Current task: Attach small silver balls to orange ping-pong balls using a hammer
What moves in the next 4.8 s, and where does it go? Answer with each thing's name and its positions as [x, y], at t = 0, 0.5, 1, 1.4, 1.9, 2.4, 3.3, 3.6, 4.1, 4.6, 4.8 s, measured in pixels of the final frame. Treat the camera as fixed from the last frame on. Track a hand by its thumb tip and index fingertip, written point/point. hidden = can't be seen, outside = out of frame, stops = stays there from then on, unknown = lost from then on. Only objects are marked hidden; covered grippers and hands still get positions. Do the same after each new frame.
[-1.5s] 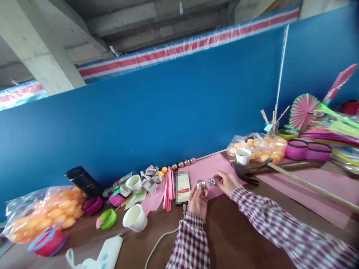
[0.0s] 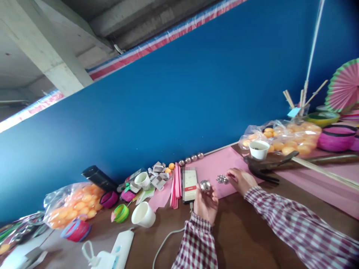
silver studded ball: [205, 186] [204, 190] [207, 186] [202, 193] [205, 190] [205, 198] [206, 197] [207, 197] [209, 196] [208, 200] [210, 197]
left hand: [199, 184]/[208, 182] [198, 184]/[210, 186] [202, 185]/[205, 180] [196, 185]/[205, 188] [200, 185]/[203, 185] [204, 184]/[204, 181] [199, 184]/[206, 189] [200, 183]/[208, 191] [205, 187]/[207, 185] stops
right hand: [228, 176]/[228, 178] [228, 177]/[227, 178] [230, 176]/[227, 177] [231, 174]/[227, 174] [233, 172]/[228, 170] [232, 173]/[228, 170] [232, 178]/[230, 179] [232, 175]/[229, 175] [232, 178]/[230, 179] stops

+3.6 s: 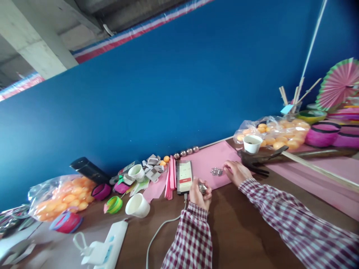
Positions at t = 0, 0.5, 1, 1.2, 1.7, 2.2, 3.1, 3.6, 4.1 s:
silver studded ball: [202, 188] [204, 187] [202, 192] [204, 189] [204, 174] [206, 151] [202, 146] stops
left hand: [195, 174]/[202, 182] [200, 179]/[202, 177] [200, 177]/[202, 176] [200, 176]/[203, 176] [200, 166]/[201, 163] [210, 153]/[208, 144] [193, 147]/[195, 143] [198, 149]/[203, 149] [205, 148]/[210, 148]

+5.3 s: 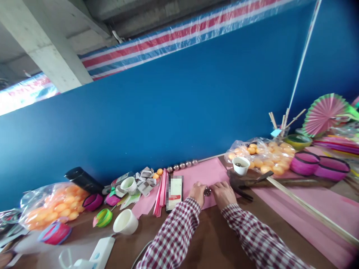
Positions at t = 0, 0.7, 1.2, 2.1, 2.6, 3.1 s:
pile of small silver tacks: [207, 192] [208, 196] [208, 198] stops
left hand: [206, 188]/[210, 190] [205, 190]/[210, 187] [204, 201]/[205, 191] [203, 216]/[207, 207] unknown

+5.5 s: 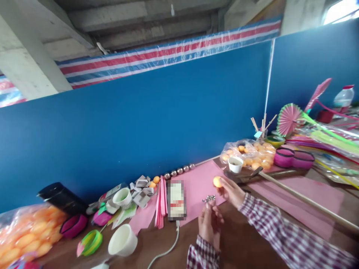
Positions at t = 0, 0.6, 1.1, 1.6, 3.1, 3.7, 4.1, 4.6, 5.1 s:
orange ping-pong ball: [218, 182] [205, 203] [201, 203] [200, 205] [203, 202] [204, 200] stops
left hand: [208, 203]/[214, 201] [207, 203]/[203, 195] [195, 202]/[197, 196] [196, 201]/[198, 199] [201, 202]/[197, 194] [205, 203]/[198, 194] stops
right hand: [220, 176]/[214, 177] [209, 209]/[202, 198] [214, 195]/[207, 190] [218, 193]/[215, 191] [213, 195]/[211, 196] [212, 200]/[210, 200] [212, 201]/[211, 202] stops

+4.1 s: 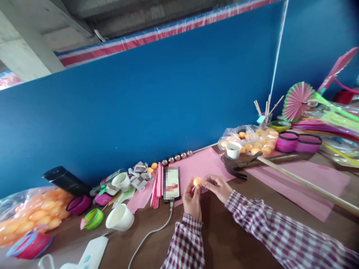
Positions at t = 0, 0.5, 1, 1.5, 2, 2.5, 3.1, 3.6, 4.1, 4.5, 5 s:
left hand: [198, 186]/[193, 178] [201, 186]/[194, 177] [198, 186]/[194, 179] [199, 187]/[194, 179] [199, 187]/[194, 179] [200, 186]/[196, 179] [200, 187]/[196, 179] [202, 187]/[198, 180] [202, 188]/[199, 180] [198, 186]/[195, 179] [190, 184]/[190, 179]
right hand: [203, 183]/[203, 184] [203, 183]/[204, 185] [203, 184]/[204, 187] [203, 184]/[204, 188] [203, 184]/[204, 189] [203, 186]/[204, 188] [203, 185]/[205, 187] [203, 185]/[205, 188] [203, 185]/[205, 187] [203, 182]/[204, 184] [212, 181]/[209, 183]

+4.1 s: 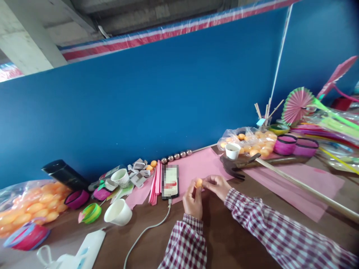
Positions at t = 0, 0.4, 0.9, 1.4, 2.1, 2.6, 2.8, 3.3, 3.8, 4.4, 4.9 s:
left hand: [201, 186]/[198, 179] [196, 185]/[194, 178] [189, 182]/[189, 178] [188, 182]/[188, 178] [193, 182]/[191, 177] [195, 183]/[192, 177] stops
right hand: [201, 183]/[204, 186] [202, 181]/[203, 182] [210, 180]/[207, 182] [210, 181]/[209, 184] [202, 182]/[201, 183] [203, 181]/[202, 183] [203, 180]/[201, 182] [203, 180]/[203, 182] [202, 183]/[203, 185] stops

